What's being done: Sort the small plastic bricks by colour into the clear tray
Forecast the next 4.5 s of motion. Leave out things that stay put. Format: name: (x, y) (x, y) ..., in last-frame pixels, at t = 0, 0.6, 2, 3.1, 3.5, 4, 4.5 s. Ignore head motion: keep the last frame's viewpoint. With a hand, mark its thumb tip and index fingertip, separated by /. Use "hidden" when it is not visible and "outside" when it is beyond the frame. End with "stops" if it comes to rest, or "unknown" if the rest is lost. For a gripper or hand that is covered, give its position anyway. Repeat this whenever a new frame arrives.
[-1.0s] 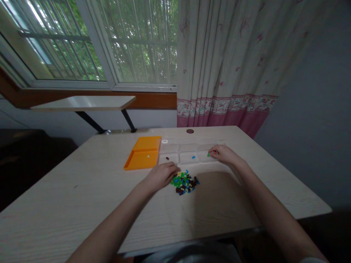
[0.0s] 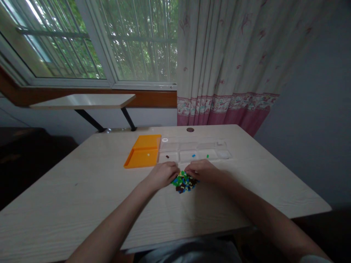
yellow brick: hidden hidden (190, 159) (223, 152) stops
brown brick: hidden hidden hidden hidden (178, 169) (184, 167) (180, 162)
left hand: (178, 173)/(177, 175) (179, 173)/(179, 174) (174, 172)/(175, 174) (170, 171)/(172, 172) (177, 168)/(178, 171) (183, 170)/(184, 169) (178, 165)/(180, 163)
right hand: (188, 173)/(186, 173) (187, 173)/(186, 173) (192, 161)/(191, 161) (225, 150)/(224, 152) (192, 165)/(190, 164) (186, 170)/(186, 169) (193, 169)/(189, 168)

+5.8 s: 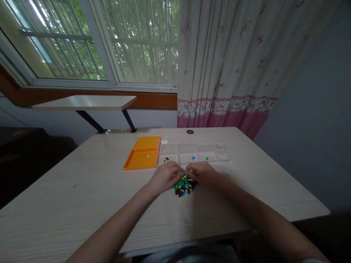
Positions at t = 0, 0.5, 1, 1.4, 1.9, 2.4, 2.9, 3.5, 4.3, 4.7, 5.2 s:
blue brick: (186, 172) (184, 172) (184, 171) (197, 155) (195, 154) (195, 160) stops
yellow brick: hidden hidden hidden hidden hidden hidden hidden (183, 170) (196, 158) (196, 157) (226, 154)
left hand: (182, 174)/(183, 173) (181, 173)/(183, 173) (182, 173)/(183, 173) (173, 173)/(176, 175) (171, 174)/(177, 178) (171, 175)/(177, 178) (172, 176)/(176, 178) (181, 170)/(182, 171) (175, 178)/(176, 180) stops
right hand: (188, 173)/(187, 172) (187, 175)/(185, 172) (186, 174)/(185, 172) (198, 156)/(196, 155) (197, 155)/(196, 154) (198, 156)/(196, 156) (189, 168)/(187, 169) (184, 173)/(184, 172) (196, 159)/(195, 159) (199, 157)/(197, 157) (227, 155)/(227, 156)

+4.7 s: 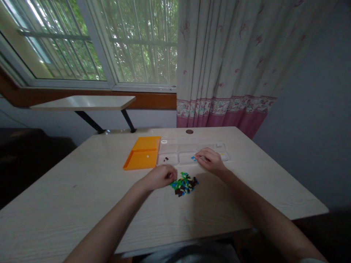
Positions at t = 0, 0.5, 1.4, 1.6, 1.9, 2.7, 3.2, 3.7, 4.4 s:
yellow brick: (195, 156) (225, 154) (225, 157) (225, 157) (225, 157) (225, 157) (225, 157) hidden hidden
brown brick: hidden hidden (175, 177) (176, 176) (178, 174) (184, 171) (178, 162) (163, 157) hidden
left hand: (173, 178)/(175, 181) (172, 177)/(174, 179) (172, 174)/(175, 177) (172, 175)/(175, 177) (175, 173)/(176, 176) (183, 172)/(183, 172) (176, 163)/(178, 163) (161, 158)/(161, 158) (178, 168)/(179, 167)
right hand: (198, 157)/(196, 157) (226, 154)/(227, 155) (192, 170)/(191, 170) (190, 173)/(189, 172) (188, 174)/(186, 173) (187, 172)/(186, 171) (191, 174)/(189, 174) (191, 175)/(188, 175) (188, 171)/(187, 170)

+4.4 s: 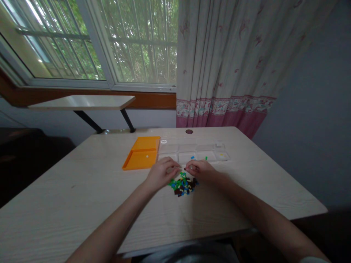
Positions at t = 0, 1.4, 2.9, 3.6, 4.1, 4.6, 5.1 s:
brown brick: (185, 169) (171, 155) hidden hidden hidden hidden hidden
brown brick: hidden (195, 181) (181, 164) (176, 159) (174, 157) (168, 156) hidden
left hand: (178, 168)/(179, 167) (170, 157)/(170, 155) (179, 167)/(180, 165) (174, 162)/(176, 160) (172, 160)/(173, 157) (167, 158)/(167, 157) (181, 171)/(183, 168)
right hand: (187, 171)/(187, 170) (198, 180)/(194, 181) (189, 174)/(189, 174) (189, 177)/(188, 178) (190, 178)/(189, 178) (189, 173)/(189, 174) (187, 168)/(188, 171)

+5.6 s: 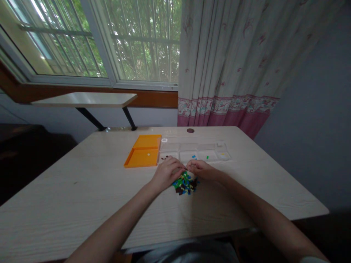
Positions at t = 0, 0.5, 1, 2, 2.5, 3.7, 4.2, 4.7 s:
long brown brick: (186, 168) (179, 158) (174, 155) (165, 154) hidden hidden hidden hidden
blue brick: hidden hidden hidden hidden (187, 171) (184, 167) (195, 155) (196, 154)
left hand: (183, 169)/(184, 169) (175, 161)/(177, 160) (171, 158)/(172, 156) (164, 155)/(163, 155) (177, 167)/(180, 163) (181, 168)/(182, 167) (178, 169)/(184, 169) (178, 172)/(181, 173)
right hand: (188, 168)/(188, 172) (190, 176)/(191, 175) (193, 176)/(192, 175) (193, 177)/(189, 177) (189, 173)/(189, 173) (185, 169)/(185, 165) (196, 157)/(195, 155) (197, 155)/(197, 154)

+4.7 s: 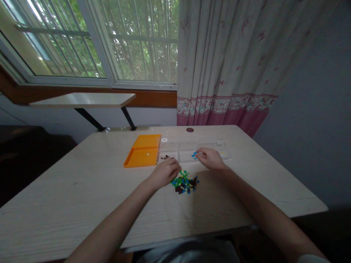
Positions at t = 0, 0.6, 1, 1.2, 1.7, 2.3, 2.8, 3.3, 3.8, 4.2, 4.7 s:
green brick: (179, 171) (183, 166) (185, 164) (191, 158) (200, 149) (210, 154) stops
yellow brick: hidden hidden hidden hidden hidden hidden hidden (183, 165) (189, 160) (192, 158) (224, 152)
left hand: (178, 171)/(181, 172) (181, 165)/(182, 168) (179, 167)/(180, 169) (178, 169)/(178, 171) (177, 170)/(178, 172) (176, 171)/(178, 172) (177, 171)/(178, 173) (184, 167)/(184, 169) (172, 171)/(174, 174) (168, 176)/(172, 179) (170, 175)/(171, 178)
right hand: (196, 155)/(196, 153) (186, 169)/(183, 165) (188, 166)/(186, 163) (191, 160)/(190, 157) (202, 152)/(199, 151) (212, 153)/(209, 151) (190, 168)/(187, 168) (185, 168)/(185, 167) (190, 164)/(189, 163) (194, 159)/(192, 158) (227, 152)/(225, 154)

